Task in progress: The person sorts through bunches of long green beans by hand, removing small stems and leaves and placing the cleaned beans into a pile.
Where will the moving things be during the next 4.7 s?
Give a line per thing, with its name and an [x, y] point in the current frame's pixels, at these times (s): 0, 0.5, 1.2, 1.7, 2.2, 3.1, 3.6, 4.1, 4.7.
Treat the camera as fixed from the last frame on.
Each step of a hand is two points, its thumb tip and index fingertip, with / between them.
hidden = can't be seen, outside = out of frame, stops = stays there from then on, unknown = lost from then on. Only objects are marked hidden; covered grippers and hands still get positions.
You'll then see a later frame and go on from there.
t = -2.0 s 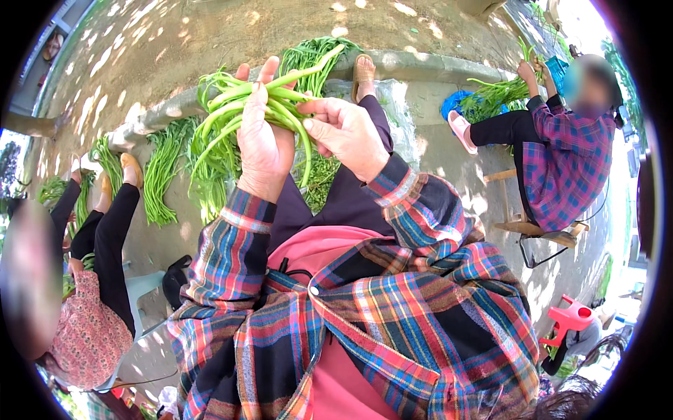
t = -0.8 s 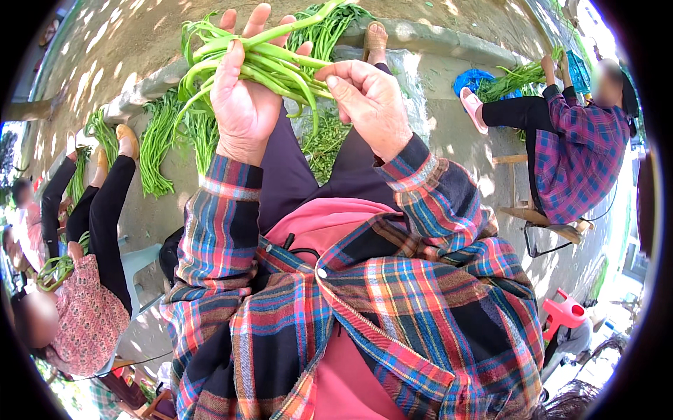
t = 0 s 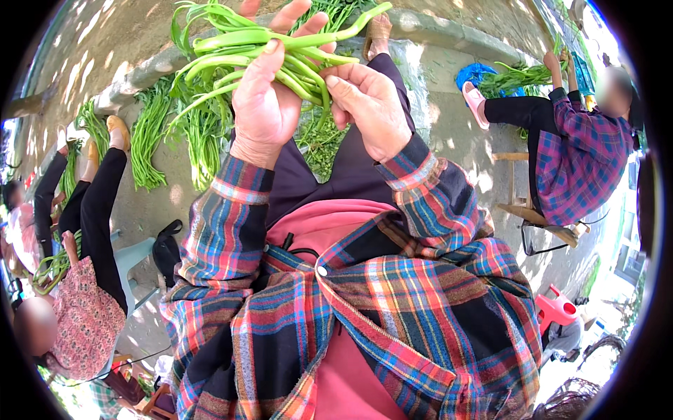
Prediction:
bunch of long green leafy stalks: [258, 57] [256, 52] [251, 54] [254, 53] [250, 50] [242, 59] [267, 62] [262, 69] [266, 70]
left hand: [278, 36]/outside [286, 37]/outside [271, 39]/[268, 21] [281, 38]/[277, 27] [301, 38]/[293, 18] [259, 45]/[258, 30] [307, 59]/[294, 36] [332, 72]/[310, 43] [302, 63]/[294, 42]
right hand: [330, 76]/[320, 80] [331, 79]/[327, 86] [316, 102]/[314, 88] [320, 100]/[320, 90] [319, 103]/[326, 97] [345, 112]/[344, 101] [333, 103]/[334, 89] [335, 107]/[339, 102] [331, 106]/[339, 104]

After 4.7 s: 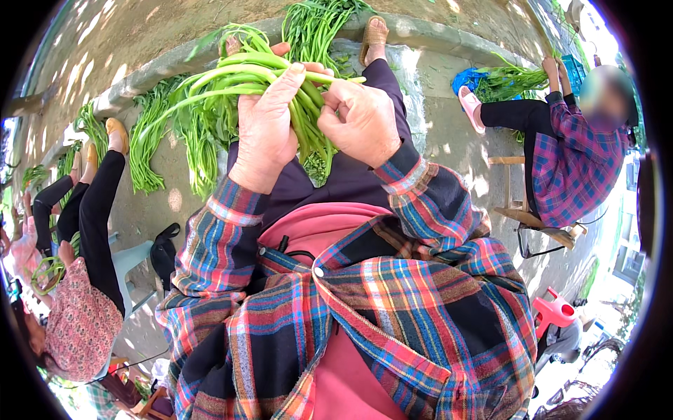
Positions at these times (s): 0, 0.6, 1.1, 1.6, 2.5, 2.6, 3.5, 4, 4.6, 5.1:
bunch of long green leafy stalks: [263, 76] [265, 84] [235, 76] [254, 81] [218, 66] [213, 65] [234, 54] [270, 67] [277, 65] [262, 65]
left hand: [298, 69]/[290, 48] [284, 71]/[275, 51] [259, 65]/[247, 47] [308, 71]/[284, 49] [237, 54]/[239, 39] [231, 53]/[236, 36] [236, 14]/[264, 3] [254, 27]/[278, 27] [256, 26]/[288, 25] [249, 33]/[263, 30]
right hand: [326, 110]/[334, 108] [348, 104]/[355, 106] [349, 117]/[345, 113] [319, 109]/[327, 104] [330, 130]/[334, 124] [330, 131]/[334, 125] [338, 108]/[339, 89] [340, 103]/[344, 102] [333, 98]/[332, 106] [328, 113]/[329, 93]

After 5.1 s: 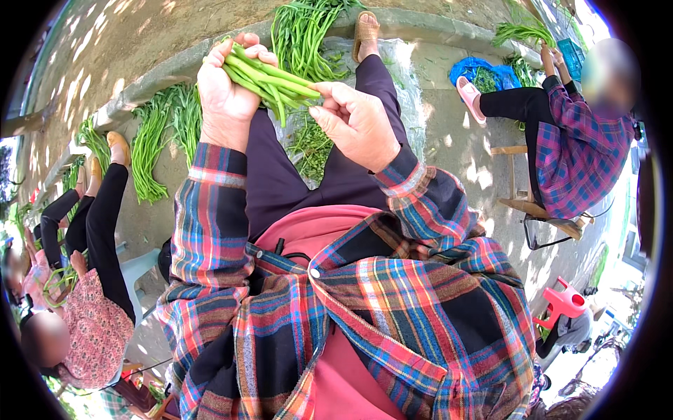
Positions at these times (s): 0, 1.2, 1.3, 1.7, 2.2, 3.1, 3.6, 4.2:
bunch of long green leafy stalks: [247, 71] [270, 73] [269, 73] [255, 85] [231, 76] [272, 65] [270, 75] [271, 57]
left hand: [231, 41]/[245, 37] [254, 42]/[269, 49] [255, 43]/[271, 49] [237, 47]/[259, 45] [208, 46]/[226, 43] [256, 38]/[257, 31] [260, 44]/[253, 30] [285, 28]/[276, 22]
right hand: [315, 114]/[315, 94] [326, 115]/[331, 110] [328, 113]/[332, 110] [351, 84]/[351, 86] [335, 115]/[329, 110] [362, 49]/[331, 49] [344, 55]/[317, 57] [340, 64]/[322, 58]

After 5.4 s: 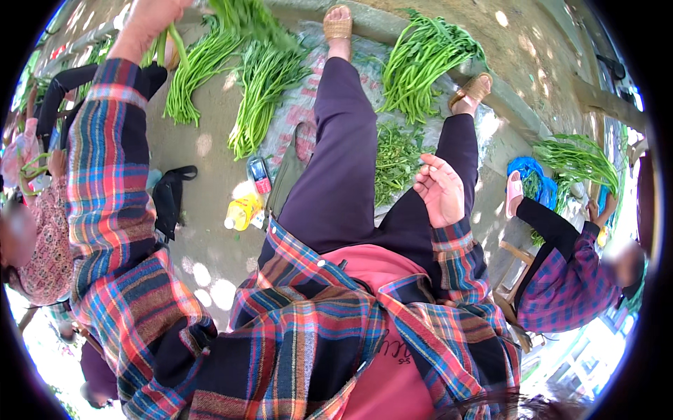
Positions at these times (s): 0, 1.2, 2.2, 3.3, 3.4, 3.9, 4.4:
bunch of long green leafy stalks: [200, 13] [254, 90] hidden hidden hidden hidden hidden
left hand: outside [238, 149]/[225, 123] outside outside outside unknown
right hand: [434, 168]/[426, 158] [412, 179]/[404, 173] [415, 195]/[409, 187] [394, 202]/[387, 193] [397, 202]/[390, 194] [394, 200]/[387, 191] [405, 195]/[398, 186]

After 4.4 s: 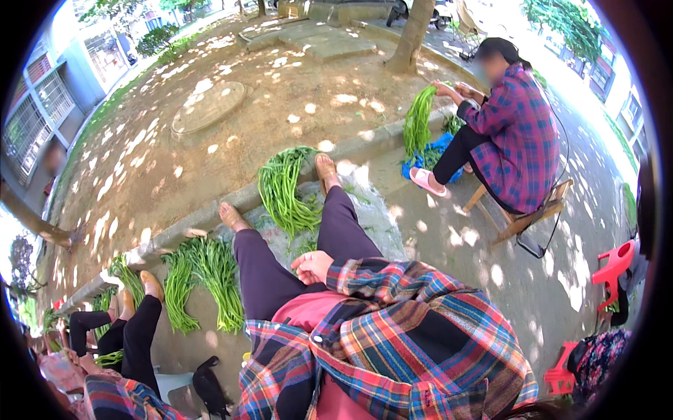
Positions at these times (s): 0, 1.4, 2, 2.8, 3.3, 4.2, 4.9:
bunch of long green leafy stalks: hidden hidden [271, 213] [262, 202] [260, 207] [230, 190] [257, 235]
left hand: [169, 327]/[150, 290] [269, 229]/[262, 225] [278, 222]/[272, 218] [266, 212]/[263, 211] [264, 200]/[263, 202] [232, 175]/[232, 178] [253, 219]/[253, 220]
right hand: [300, 266]/[293, 265] [308, 280]/[302, 281] [300, 277]/[297, 281] [295, 271]/[291, 276] [296, 272]/[292, 278] [302, 275]/[296, 276] [298, 238]/[291, 225]

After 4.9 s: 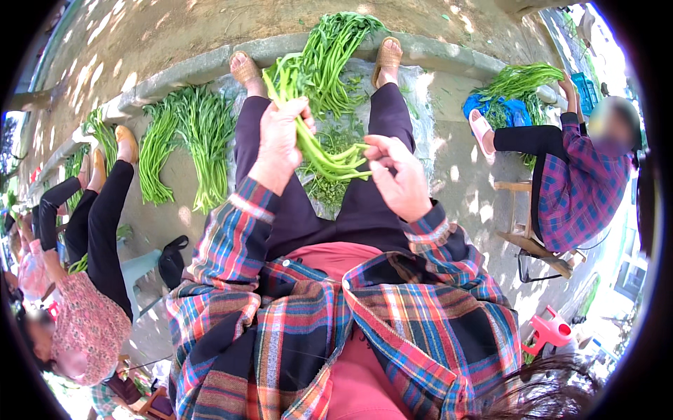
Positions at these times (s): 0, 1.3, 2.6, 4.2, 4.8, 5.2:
bunch of long green leafy stalks: [301, 126] [308, 104] [359, 117] [384, 116] stops
left hand: [304, 100]/[303, 101] [301, 76]/[304, 82] [268, 120]/[277, 115] [319, 102]/[329, 103] [307, 110]/[322, 108] [289, 88]/[302, 84]
right hand: [375, 166]/[371, 142] [333, 147]/[334, 109] [372, 155]/[364, 134] [399, 163]/[381, 135] [401, 162]/[382, 138] [409, 161]/[387, 136]

